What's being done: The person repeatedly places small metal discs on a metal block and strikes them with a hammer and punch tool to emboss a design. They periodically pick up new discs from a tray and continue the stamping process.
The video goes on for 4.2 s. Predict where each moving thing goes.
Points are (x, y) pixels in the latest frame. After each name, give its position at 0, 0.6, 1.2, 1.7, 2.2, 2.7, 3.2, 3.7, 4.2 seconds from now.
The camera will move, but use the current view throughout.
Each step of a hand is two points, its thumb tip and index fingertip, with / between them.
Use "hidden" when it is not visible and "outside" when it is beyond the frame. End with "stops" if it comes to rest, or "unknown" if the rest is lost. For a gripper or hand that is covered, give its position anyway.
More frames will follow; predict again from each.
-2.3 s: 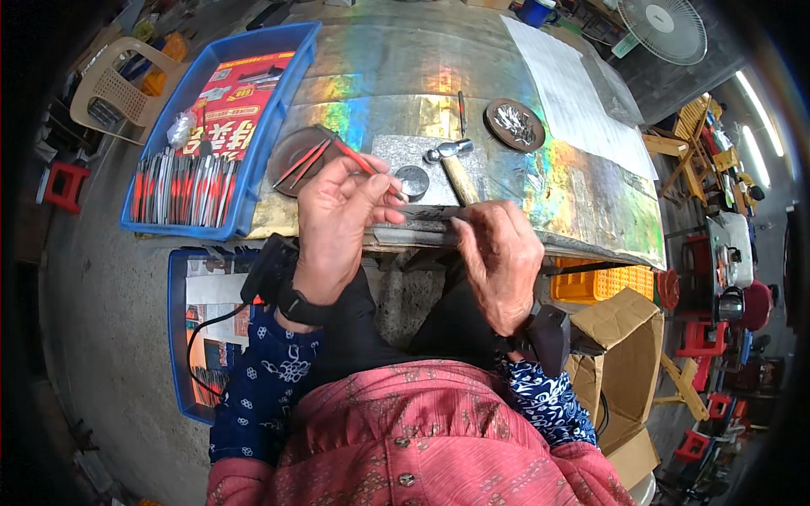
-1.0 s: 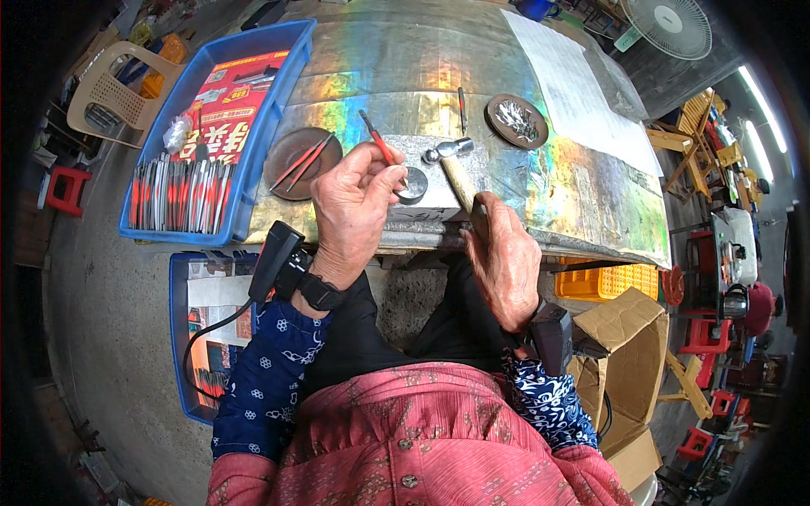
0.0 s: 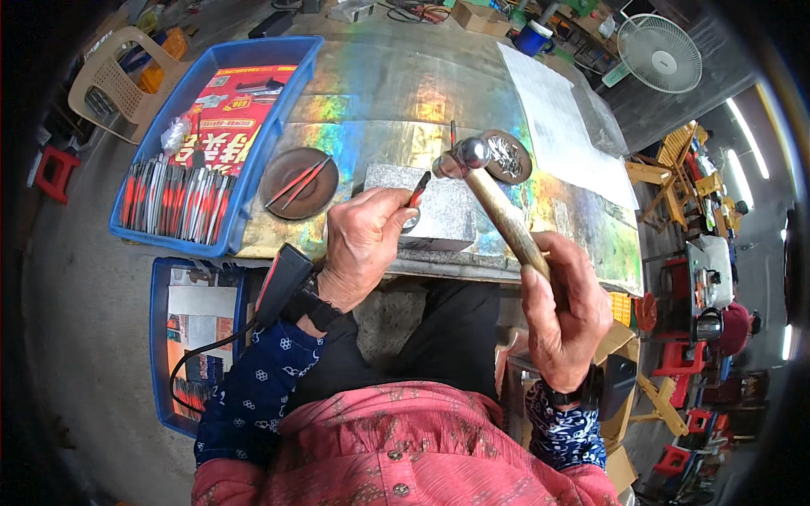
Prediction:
ball-peen hammer with wooden handle: (496, 202) (484, 188) (495, 194) (495, 215) (456, 215) (442, 208) (436, 207) (434, 209) (456, 221)
slim red metal tool: (415, 196) (419, 195) (417, 195) (396, 173) (306, 170) (301, 181) (303, 178) hidden hidden
left hand: (408, 208)/(408, 197) (409, 208)/(411, 195) (410, 209)/(409, 197) (400, 192)/(402, 180) (323, 183)/(331, 175) (288, 197)/(290, 183) (292, 198)/(297, 190) (219, 192)/(218, 167) (205, 192)/(210, 165)
right hand: (524, 275)/(538, 240) (524, 260)/(528, 215) (533, 261)/(533, 224) (519, 260)/(526, 232) (478, 255)/(482, 223) (456, 253)/(469, 219) (459, 255)/(474, 218) (460, 259)/(475, 219) (477, 246)/(487, 228)

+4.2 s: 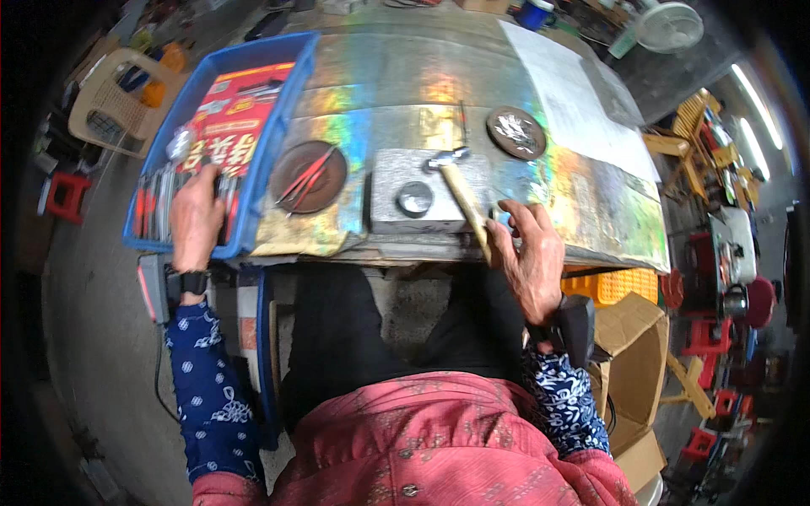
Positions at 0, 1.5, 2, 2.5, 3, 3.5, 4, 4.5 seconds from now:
slim red metal tool: hidden (337, 168) (379, 180) (375, 191) (377, 206) (377, 208) (373, 216) (367, 178)
left hand: (215, 195)/(218, 168) (347, 181)/(350, 169) (383, 193)/(381, 179) (393, 209)/(400, 196) (387, 220)/(398, 207) (392, 223)/(399, 208) (392, 233)/(398, 220) (383, 189)/(386, 179)
right hand: (496, 226)/(505, 207) (528, 195)/(535, 189) (529, 209)/(531, 202) (457, 251)/(451, 238) (440, 255)/(445, 249) (440, 260)/(443, 253) (430, 258)/(437, 257) (454, 234)/(467, 224)

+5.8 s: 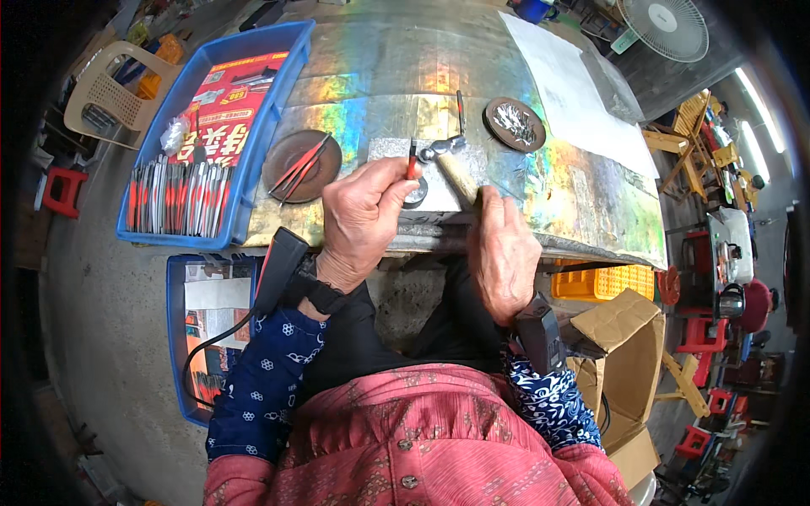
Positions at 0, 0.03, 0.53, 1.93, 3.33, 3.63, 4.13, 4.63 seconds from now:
ball-peen hammer with wooden handle: (461, 178) (462, 176) (517, 159) (511, 170) (452, 180) (451, 179) (447, 178) (465, 193)
slim red metal tool: (411, 167) (413, 168) (422, 167) (412, 158) (306, 158) hidden hidden hidden
left hand: (411, 180)/(410, 172) (411, 180)/(411, 171) (415, 182)/(414, 169) (406, 173)/(406, 161) (299, 182)/(301, 176) (246, 175)/(249, 161) (173, 179)/(171, 158) (161, 190)/(157, 169)
right hand: (483, 225)/(488, 192) (486, 223)/(491, 190) (543, 241)/(558, 198) (543, 227)/(549, 192) (473, 230)/(483, 189) (476, 232)/(486, 190) (477, 227)/(488, 188) (486, 224)/(501, 195)

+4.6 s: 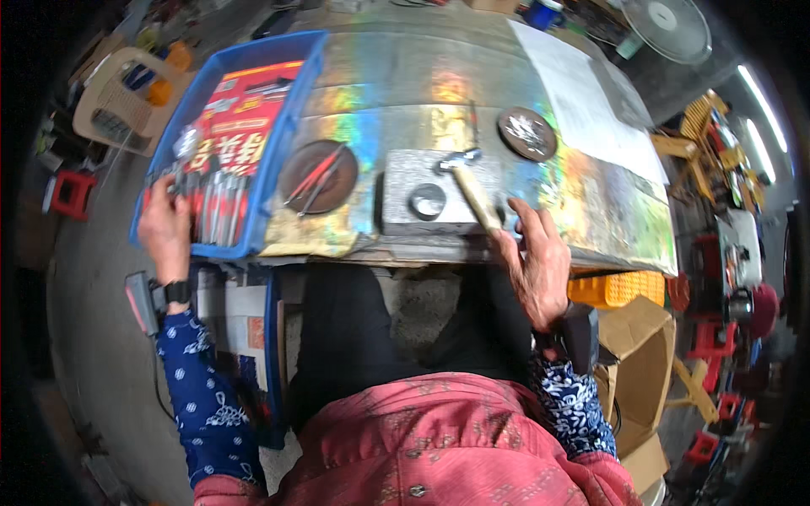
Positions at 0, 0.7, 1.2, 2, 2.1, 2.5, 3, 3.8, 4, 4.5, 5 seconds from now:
slim red metal tool: hidden (181, 178) (301, 171) (393, 178) (395, 181) (390, 183) (396, 210) (395, 215) (395, 214) (392, 213) (372, 185)
left hand: (176, 197)/(171, 175) (178, 177)/(182, 168) (304, 173)/(310, 163) (401, 194)/(400, 181) (403, 196)/(400, 183) (409, 202)/(407, 188) (405, 220)/(418, 207) (405, 225)/(415, 213) (405, 224)/(415, 213) (407, 225)/(415, 214) (389, 195)/(396, 187)
right hand: (501, 234)/(515, 205) (546, 208)/(546, 201) (543, 205)/(547, 201) (546, 210)/(543, 197) (543, 213)/(540, 202) (505, 233)/(506, 227) (460, 256)/(458, 250) (456, 256)/(454, 257) (454, 254)/(453, 255) (451, 252)/(451, 255) (461, 242)/(471, 235)

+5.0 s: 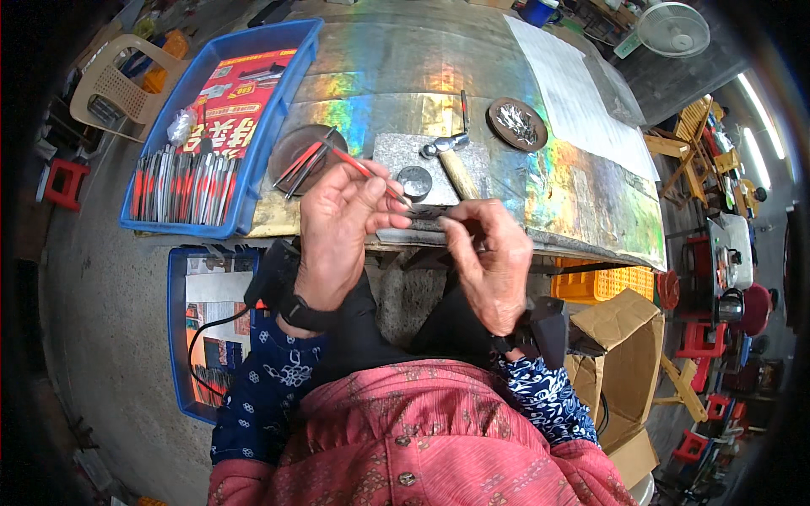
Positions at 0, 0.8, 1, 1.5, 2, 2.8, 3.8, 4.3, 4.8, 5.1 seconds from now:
ball-peen hammer with wooden handle: (457, 173) (459, 175) (460, 174) (518, 152) (587, 133) (502, 146) (456, 181) (445, 181) stops
slim red metal tool: (361, 167) (390, 143) (397, 149) (426, 166) (429, 162) (428, 163) (311, 150) (309, 150) hidden hidden
left hand: (377, 176)/(385, 170) (404, 162)/(408, 157) (405, 166)/(408, 159) (419, 176)/(417, 167) (420, 177)/(421, 164) (419, 181)/(420, 168) (297, 178)/(300, 173) (306, 175)/(308, 165) (190, 171)/(189, 143) (182, 176)/(183, 148)
right hand: (448, 225)/(458, 218) (470, 226)/(486, 193) (470, 227)/(487, 195) (535, 212)/(546, 187) (594, 245)/(610, 188) (547, 225)/(549, 187) (481, 231)/(487, 192) stops

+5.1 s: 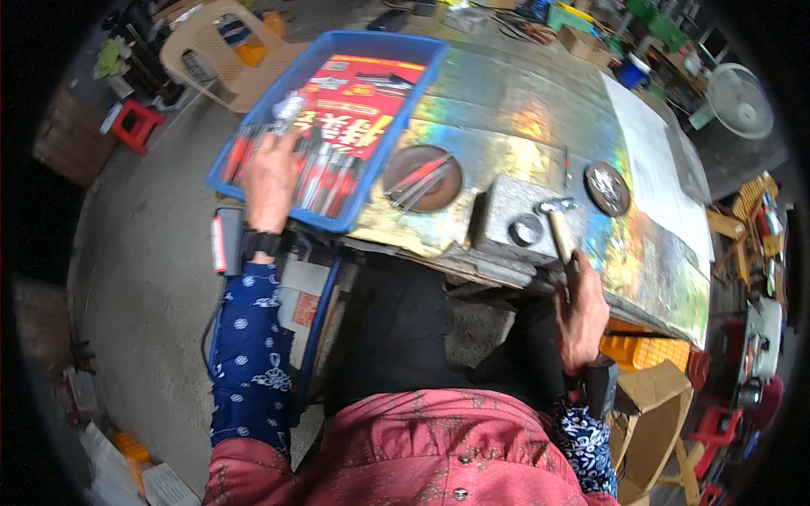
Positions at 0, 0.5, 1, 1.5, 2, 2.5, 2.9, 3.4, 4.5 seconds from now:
ball-peen hammer with wooden handle: (562, 235) (588, 250) stops
slim red metal tool: hidden hidden (312, 138) (472, 177) (499, 200) (498, 204) (511, 228) (509, 236) (491, 219)
left hand: (287, 155)/(295, 129) (272, 159)/(266, 143) (324, 147)/(325, 139) (486, 193)/(486, 182) (501, 212)/(502, 203) (508, 227)/(508, 218) (521, 243)/(526, 237) (519, 246)/(522, 247) (506, 233)/(510, 226)
right hand: (563, 285)/(580, 250) (600, 270)/(604, 265) (608, 261)/(610, 259) (603, 259)/(613, 258) (604, 265)/(607, 252) (597, 270)/(598, 264) (552, 291)/(552, 282) (543, 292)/(545, 286) (532, 275)/(539, 273)

